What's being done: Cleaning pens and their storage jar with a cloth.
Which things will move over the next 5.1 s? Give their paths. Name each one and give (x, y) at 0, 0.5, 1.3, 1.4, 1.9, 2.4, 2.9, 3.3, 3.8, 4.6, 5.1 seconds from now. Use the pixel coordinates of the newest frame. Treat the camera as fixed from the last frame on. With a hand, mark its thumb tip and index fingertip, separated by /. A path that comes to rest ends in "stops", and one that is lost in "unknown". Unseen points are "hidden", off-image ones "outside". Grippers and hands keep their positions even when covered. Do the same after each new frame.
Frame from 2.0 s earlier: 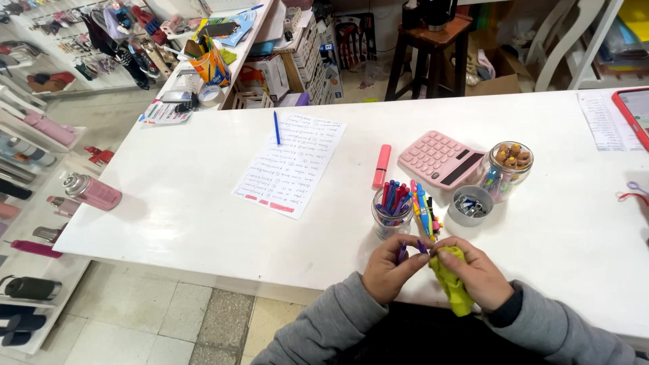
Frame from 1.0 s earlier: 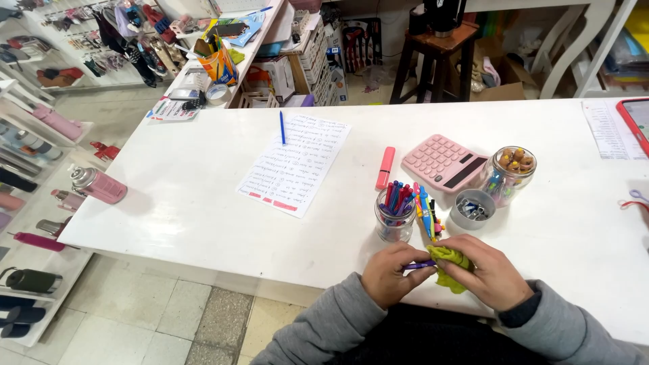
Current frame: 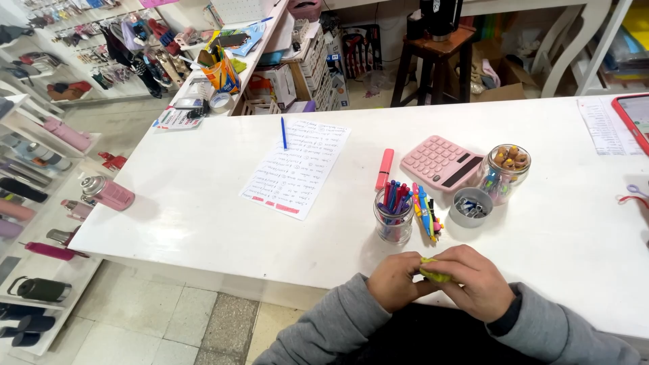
lime green cloth: (434, 272) (459, 249) (462, 288) (462, 286) (469, 261) (449, 272) (463, 250) (446, 265) (495, 255) (421, 211) (432, 232)
purple pen: (423, 259) (423, 259) (419, 257) (422, 259) (429, 253) (419, 269) (410, 253) (408, 243) (421, 230) hidden hidden
glass jar of red, blue and purple pens: (393, 214) (393, 214) (393, 214) (393, 214) (393, 214) (393, 214) (393, 214) (393, 214) (393, 214) (387, 210) (365, 229)
left hand: (437, 289)/(435, 275) (431, 269)/(429, 260) (432, 266)/(432, 254) (436, 266)/(431, 250) (433, 271)/(434, 243) (438, 285)/(435, 258) (414, 254)/(413, 238) (401, 245)/(397, 233) (389, 250)/(383, 241) (395, 242)/(372, 189) (368, 235)/(369, 202)
right hand: (437, 282)/(427, 264) (458, 251)/(457, 229) (447, 253)/(431, 241) (450, 252)/(440, 247) (450, 260)/(450, 244) (433, 274)/(429, 257) (465, 248)/(459, 231) (440, 274)/(429, 245) (513, 218)/(493, 222) (403, 212)/(408, 194) (436, 228)/(448, 209)

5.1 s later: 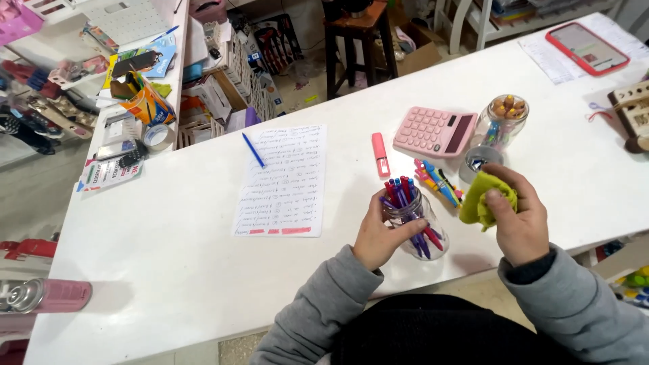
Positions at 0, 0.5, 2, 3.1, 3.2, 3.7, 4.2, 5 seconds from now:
lime green cloth: (485, 199) (460, 278) outside outside outside outside outside outside
glass jar of red, blue and purple pens: (413, 220) (434, 236) outside outside outside outside outside outside
left hand: (422, 225)/(399, 189) (438, 256)/(425, 215) outside outside outside outside outside outside
right hand: (492, 193)/(490, 169) (454, 296)/(460, 256) outside outside outside outside outside outside

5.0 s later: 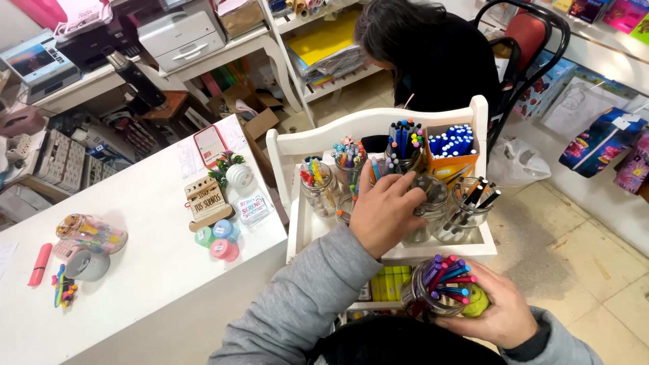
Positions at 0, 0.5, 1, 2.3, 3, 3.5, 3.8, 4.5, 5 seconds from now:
lime green cloth: (476, 300) (473, 301) (470, 306) (416, 241) (408, 244) (414, 210) (417, 215) (417, 237) (419, 242)
glass jar of red, blue and purple pens: (437, 288) (435, 291) (430, 296) (395, 220) (387, 224) (387, 221) (385, 221) (366, 153) (408, 137)
glass jar of orange, green and blue pens: (348, 208) (348, 208) (348, 208) (347, 218) (339, 218) (334, 213) (334, 213) hidden hidden
glass jar of grey pens: (428, 206) (427, 182) hidden (409, 185) (409, 185) (409, 185) (416, 194) (406, 222) (409, 222)
left hand: (422, 224)/(417, 200) (422, 202)/(414, 181) (436, 201)/(443, 175) (360, 242)/(331, 196) (353, 241)/(322, 197) (394, 251)/(381, 231) (392, 249)/(378, 235) (385, 185)/(363, 156) (419, 166)/(407, 139)
right hand: (445, 322)/(449, 264) (445, 324)/(446, 264) (444, 330)/(442, 269) (386, 250)/(409, 206) (386, 253)/(410, 209) (410, 219)/(406, 181) (407, 211)/(408, 190) (406, 237)/(402, 212) (408, 240)/(402, 218)

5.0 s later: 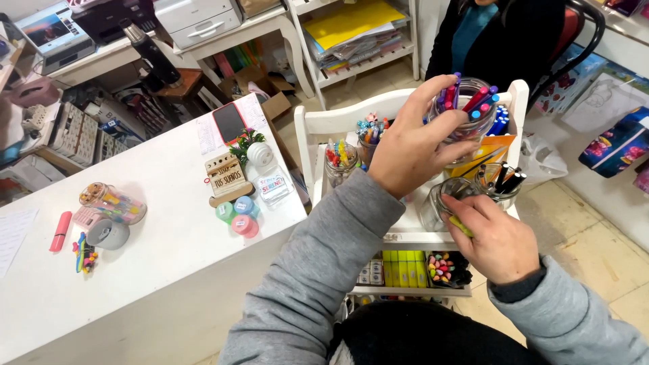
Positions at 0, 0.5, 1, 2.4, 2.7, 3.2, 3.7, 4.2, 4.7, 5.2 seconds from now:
lime green cloth: (460, 224) (459, 224) (460, 226) (459, 232) (428, 268) (443, 266) (483, 236) (507, 234) (512, 207) (490, 233)
glass jar of red, blue and purple pens: (462, 114) (458, 134) (458, 139) (448, 162) stops
glass jar of orange, green and blue pens: hidden hidden hidden (365, 201) (370, 194) (409, 203) (409, 205) (410, 203) (412, 203) (419, 207)
glass jar of grey pens: (449, 204) (450, 203) (451, 204) (453, 201) (456, 201) (456, 201) (456, 201) (456, 201) (456, 201) (469, 204)
left hand: (472, 145)/(463, 116) (464, 163)/(458, 140) (459, 164)/(455, 143) (374, 182)/(360, 151) (379, 218)/(351, 172) (416, 228)/(391, 179) (411, 234)/(385, 190) (410, 234)/(387, 200) (414, 236)/(390, 188) (420, 239)/(384, 185)
right hand: (448, 222)/(444, 200) (446, 220)/(445, 198) (445, 221)/(445, 198) (441, 228)/(446, 204) (411, 265)/(406, 246) (424, 263)/(424, 244) (461, 233)/(478, 216) (482, 230)/(500, 225) (488, 212)/(526, 168) (463, 238)/(492, 222)

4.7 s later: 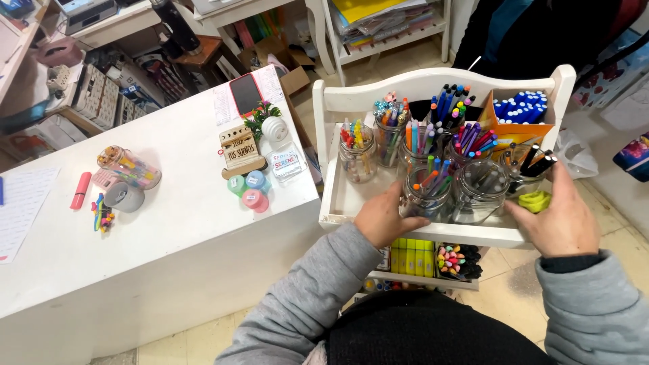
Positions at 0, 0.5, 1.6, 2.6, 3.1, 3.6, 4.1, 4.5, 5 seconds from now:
lime green cloth: (533, 201) (506, 226) (263, 259) (180, 247) (201, 241) (215, 230) (159, 245) (164, 249) (174, 242)
clear glass jar for pastel pens: (130, 167) (130, 167) (130, 167) (130, 167) (178, 162) (207, 191) (204, 234) (212, 219) (215, 210)
bunch of pastel pens with brown toppers: (128, 166) (128, 166) (128, 166) (128, 166) (159, 159) (165, 190) (128, 232) (119, 226) (85, 226)
left hand: (426, 223)/(405, 172) (432, 227)/(400, 168) (254, 270)/(264, 237) (154, 252)/(163, 242) (148, 165)/(110, 145) (134, 199)/(115, 169) (146, 214)/(176, 215) (156, 213)/(181, 216) (154, 223)/(168, 218)
right hand: (507, 204)/(555, 161) (477, 229)/(509, 215) (264, 256)/(250, 223) (180, 233)/(171, 230) (199, 228)/(194, 225) (207, 201)/(210, 187) (145, 258)/(143, 207) (152, 237)/(169, 192) (164, 225)/(176, 183)

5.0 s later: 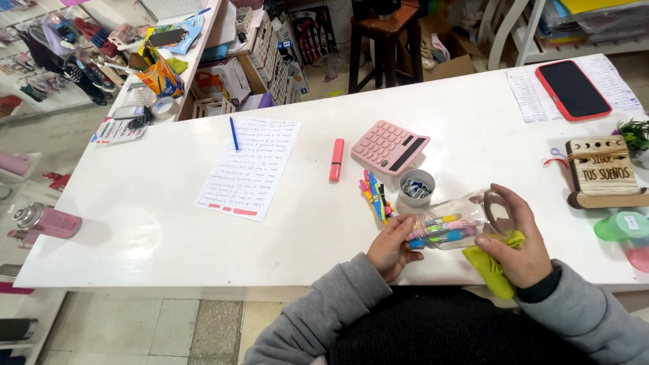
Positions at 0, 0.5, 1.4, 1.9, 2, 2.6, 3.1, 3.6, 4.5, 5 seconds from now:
lime green cloth: (493, 266) (525, 254) (476, 279) (510, 279) (497, 274) (470, 255) (407, 214) (452, 206) (411, 240) (417, 236)
clear glass jar for pastel pens: (463, 220) (509, 205) (444, 220) (394, 208) (394, 207) (393, 206) (402, 205) (425, 229) (412, 237) (424, 230)
bunch of pastel pens with brown toppers: (442, 230) (418, 225) (430, 242) (430, 242) (430, 242) (430, 242) (430, 242) (430, 242) (430, 242) hidden
left hand: (408, 221)/(419, 218) (403, 223)/(393, 212) (431, 235)/(425, 210) (368, 201)/(384, 196) (368, 201)/(385, 194) (363, 194)/(392, 190) (378, 197)/(422, 200) (440, 266)/(418, 204) (412, 251)/(411, 208) (416, 260)/(385, 187)
right hand: (480, 240)/(496, 190) (517, 219)/(549, 175) (477, 225)/(460, 214) (478, 270)/(481, 246) (471, 260)/(469, 240) (453, 235)/(453, 223) (410, 270)/(395, 237) (448, 215)/(453, 191) (439, 275)/(410, 240) (456, 253)/(434, 225)

